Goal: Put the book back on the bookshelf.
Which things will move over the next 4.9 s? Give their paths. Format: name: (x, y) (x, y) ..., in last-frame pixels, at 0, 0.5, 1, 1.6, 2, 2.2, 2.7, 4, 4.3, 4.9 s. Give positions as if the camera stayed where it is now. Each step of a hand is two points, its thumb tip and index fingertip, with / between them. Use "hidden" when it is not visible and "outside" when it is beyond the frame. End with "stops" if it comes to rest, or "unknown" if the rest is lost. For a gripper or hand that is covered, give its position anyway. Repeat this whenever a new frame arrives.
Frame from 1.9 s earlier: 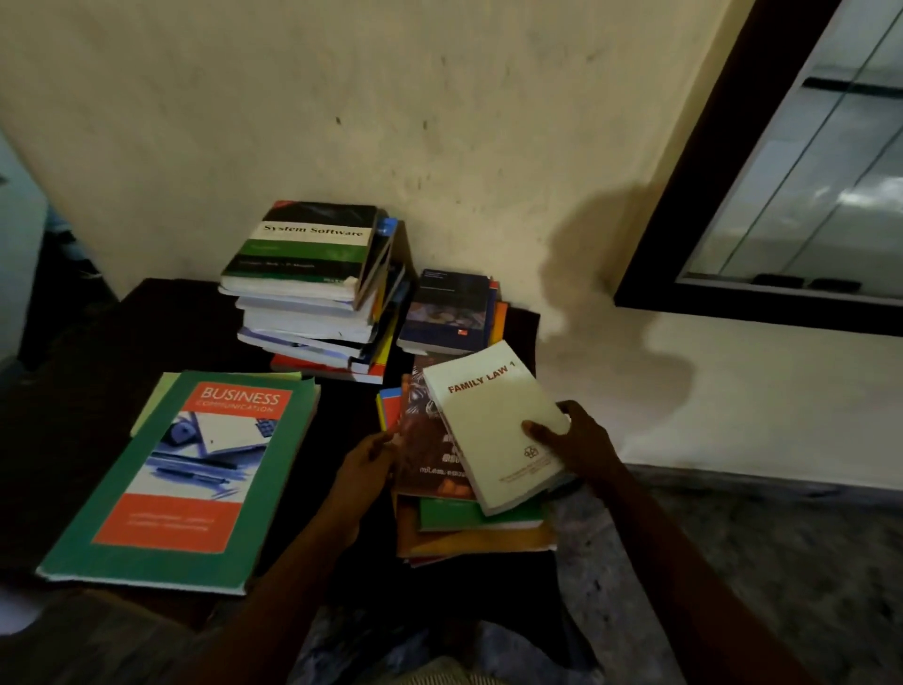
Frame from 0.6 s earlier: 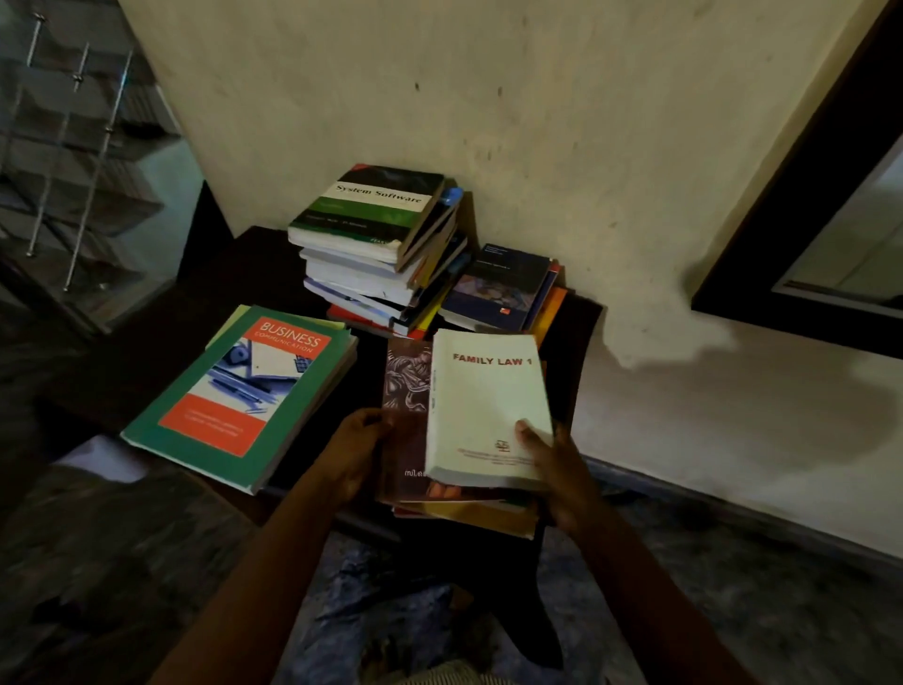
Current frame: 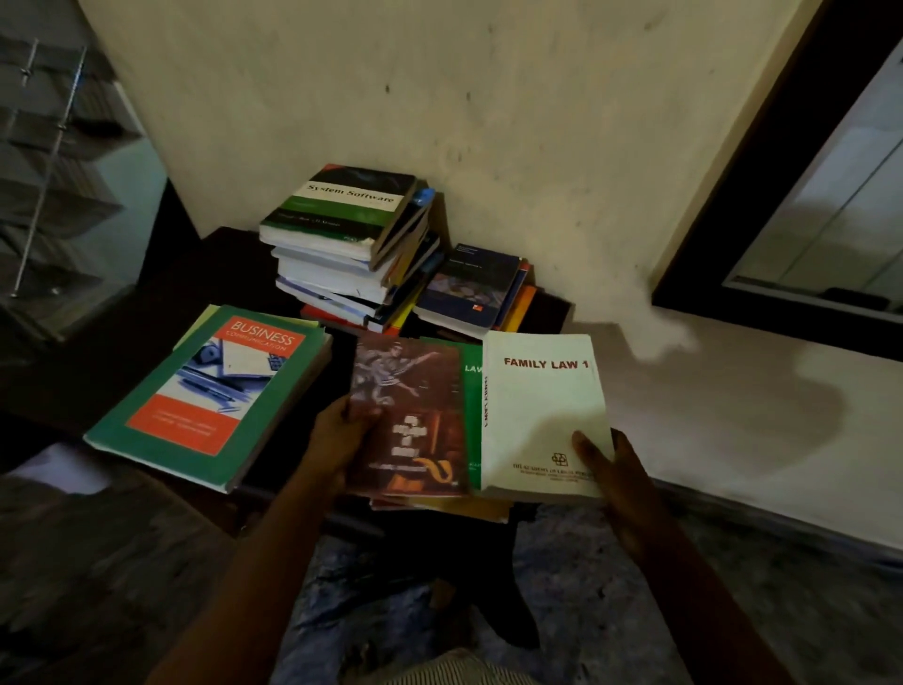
white Family Law 1 book: (545, 414) (561, 425) (580, 427) outside outside outside outside hidden hidden hidden
brown illustrated paperback: (408, 417) (448, 412) (459, 404) (802, 459) outside outside outside outside outside outside
green law book: (471, 410) (471, 410) (766, 378) outside outside outside hidden hidden hidden hidden
left hand: (377, 412)/(379, 408) (445, 421)/(401, 393) (454, 393)/(438, 377) (830, 451)/(771, 418) outside outside outside outside outside outside
right hand: (572, 437)/(575, 427) (590, 441)/(598, 430) (611, 452)/(617, 441) outside outside outside outside unknown

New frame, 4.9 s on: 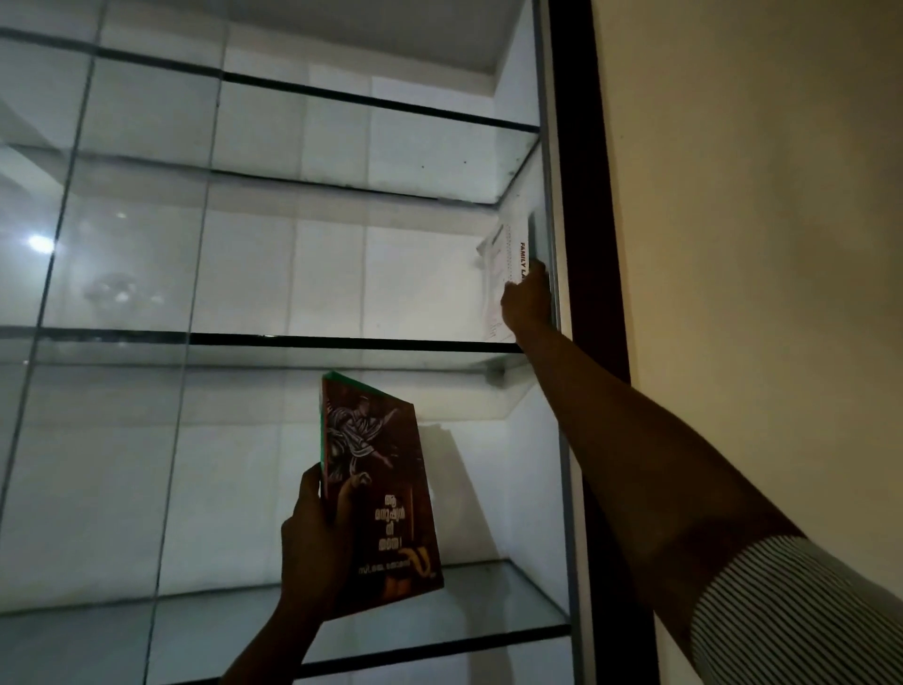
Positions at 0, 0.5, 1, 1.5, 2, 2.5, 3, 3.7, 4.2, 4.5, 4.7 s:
brown illustrated paperback: (381, 494) (415, 480) (420, 486) (418, 482) (423, 527) (500, 575) (637, 515) (542, 165) (499, 222) (515, 234) (511, 248)
green law book: (327, 424) (363, 409) (374, 377) (379, 381) (385, 440) (483, 552) (530, 495) (493, 212) (488, 262) (502, 270) (499, 275)
left hand: (357, 474)/(337, 458) (388, 458)/(370, 442) (396, 470)/(378, 452) (400, 466)/(388, 453) (415, 495)/(412, 478) (467, 591)/(475, 545) (561, 577)/(538, 501) (438, 211)/(451, 226) (453, 230)/(475, 249) (480, 243)/(492, 259) (483, 258)/(494, 273)
right hand: (512, 287)/(525, 271) (512, 305)/(530, 286) (510, 301)/(529, 288) (525, 305)/(533, 301) (456, 514)/(459, 491) (466, 582)/(476, 523) (544, 505)/(549, 461) (508, 207)/(526, 192) (492, 280)/(517, 256) (494, 279)/(517, 267) (484, 302)/(511, 284)

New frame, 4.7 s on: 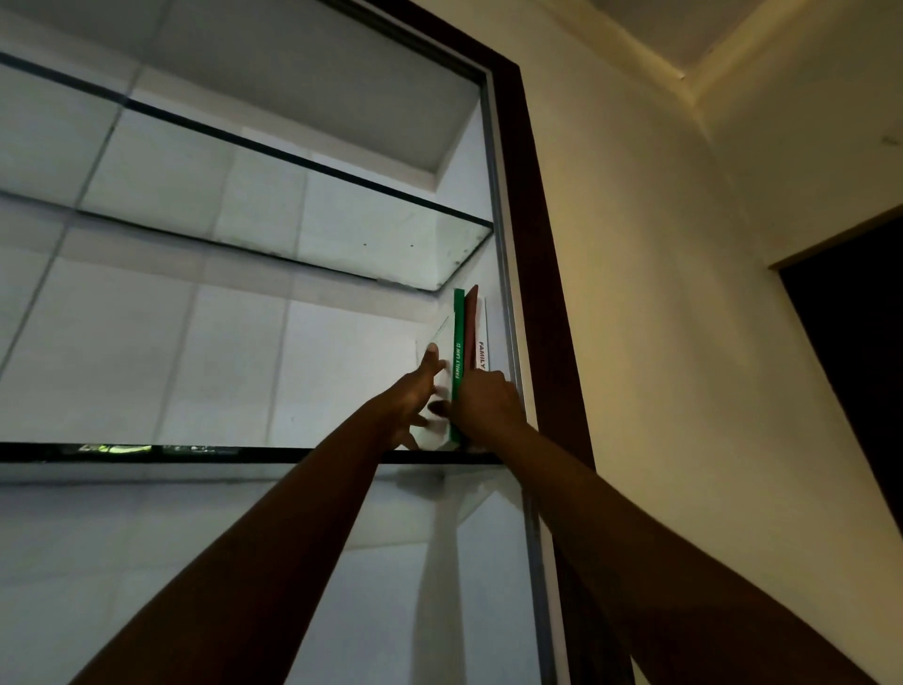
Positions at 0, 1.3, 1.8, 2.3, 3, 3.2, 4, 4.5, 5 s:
brown illustrated paperback: (471, 339) (469, 362) stops

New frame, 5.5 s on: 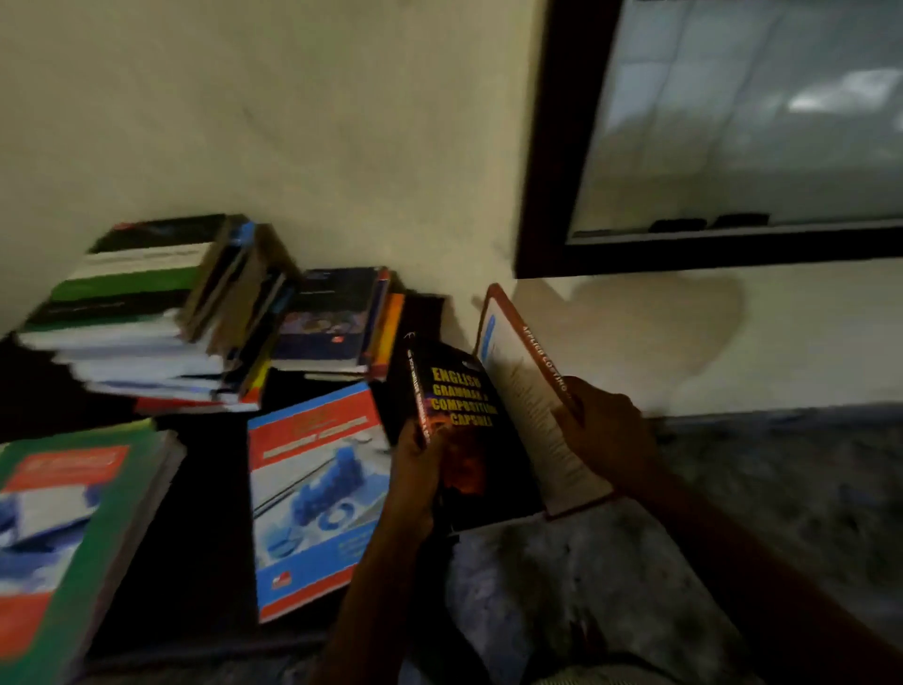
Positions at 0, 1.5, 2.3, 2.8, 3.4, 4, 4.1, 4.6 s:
orange Applied Costing book: (536, 403) outside hidden outside outside outside outside outside
black English Grammar book: (470, 431) outside outside outside outside outside outside outside
left hand: (457, 425)/(456, 414) outside outside outside outside outside outside outside
right hand: (564, 399)/(562, 373) outside unknown

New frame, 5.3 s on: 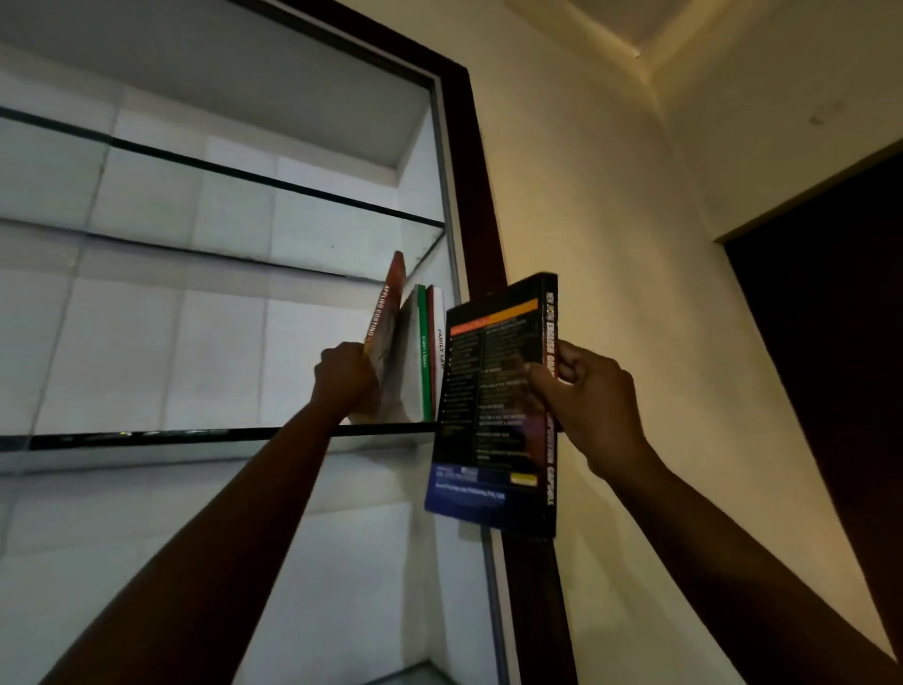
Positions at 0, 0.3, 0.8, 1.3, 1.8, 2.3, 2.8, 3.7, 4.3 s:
orange Applied Costing book: (381, 332) (329, 330) (322, 332) (362, 325) (385, 335) (404, 342) stops
black English Grammar book: (497, 405) (417, 332) (385, 352) (393, 350) (411, 338) (434, 347) stops
left hand: (377, 372)/(360, 359) (336, 365)/(312, 361) (344, 378)/(313, 361) (385, 367)/(374, 351) (404, 368)/(387, 361) (367, 386)/(364, 384) unknown
right hand: (522, 360)/(516, 341) (446, 286)/(444, 286) (400, 320)/(411, 323) (402, 373)/(421, 360) (416, 388)/(423, 376) (398, 447)/(392, 434) unknown

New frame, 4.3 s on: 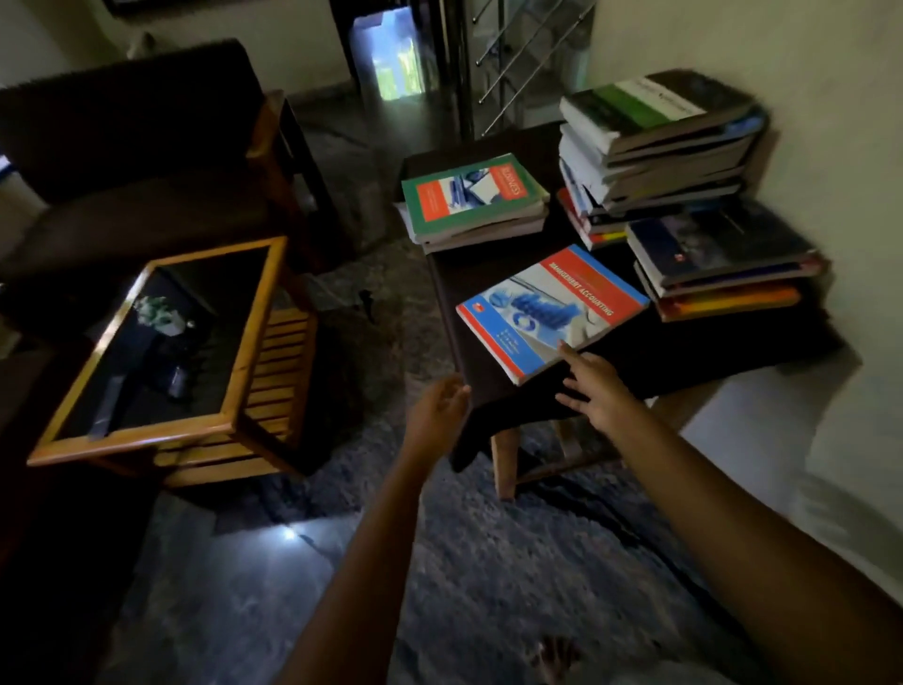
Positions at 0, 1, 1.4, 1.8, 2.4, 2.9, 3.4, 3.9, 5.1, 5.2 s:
blue and red Management Accounting book: (552, 311) (555, 315) (562, 304) (686, 471) hidden hidden hidden hidden hidden hidden
yellow Bare Act book: hidden (521, 282) (532, 288) (619, 359) outside hidden hidden hidden hidden hidden
left hand: (463, 385)/(461, 377) (515, 283)/(514, 298) (521, 290)/(538, 292) (599, 350)/(623, 354) outside unknown
right hand: (556, 345)/(567, 357) (499, 296)/(559, 306) (543, 309)/(583, 299) (692, 485)/(758, 498) unknown

